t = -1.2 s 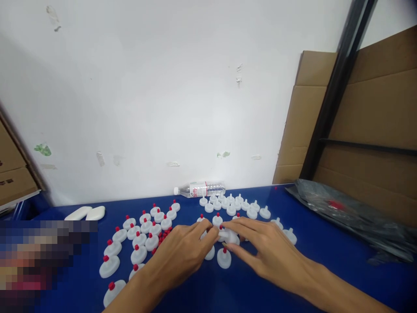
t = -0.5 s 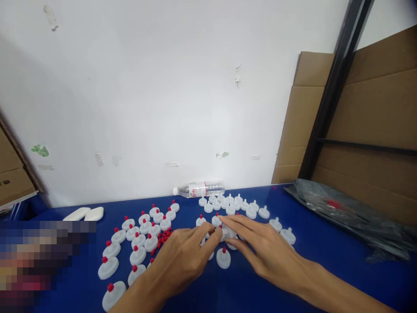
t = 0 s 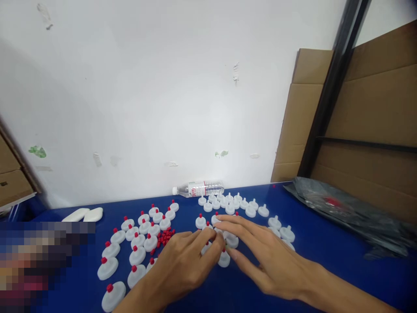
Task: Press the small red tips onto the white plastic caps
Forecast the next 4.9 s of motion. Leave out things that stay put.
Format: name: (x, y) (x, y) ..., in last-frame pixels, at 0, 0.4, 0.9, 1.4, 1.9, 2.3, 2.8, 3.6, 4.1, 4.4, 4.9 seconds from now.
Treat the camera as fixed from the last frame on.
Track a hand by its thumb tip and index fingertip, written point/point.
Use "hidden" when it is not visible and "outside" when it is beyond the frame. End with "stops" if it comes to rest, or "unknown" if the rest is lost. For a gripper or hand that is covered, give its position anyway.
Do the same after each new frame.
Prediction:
white plastic cap with red tip: (223, 259) (223, 259) (223, 259) (226, 254) (225, 253) (223, 252) (222, 251) (224, 251) (225, 251) (224, 251) (222, 253)
left hand: (216, 245)/(222, 240) (216, 249)/(227, 243) (219, 253)/(227, 247) (224, 261)/(236, 252) (221, 255)/(233, 247) (223, 256)/(232, 250) (223, 258)/(231, 250) (224, 261)/(233, 254) (226, 262)/(232, 255) (225, 261)/(231, 254) (225, 259)/(231, 252)
right hand: (233, 253)/(216, 228) (232, 250)/(216, 228) (234, 253)/(216, 231) (237, 247)/(216, 232) (234, 256)/(214, 237) (235, 258)/(214, 238) (237, 262)/(214, 240) (239, 265)/(215, 243) stops

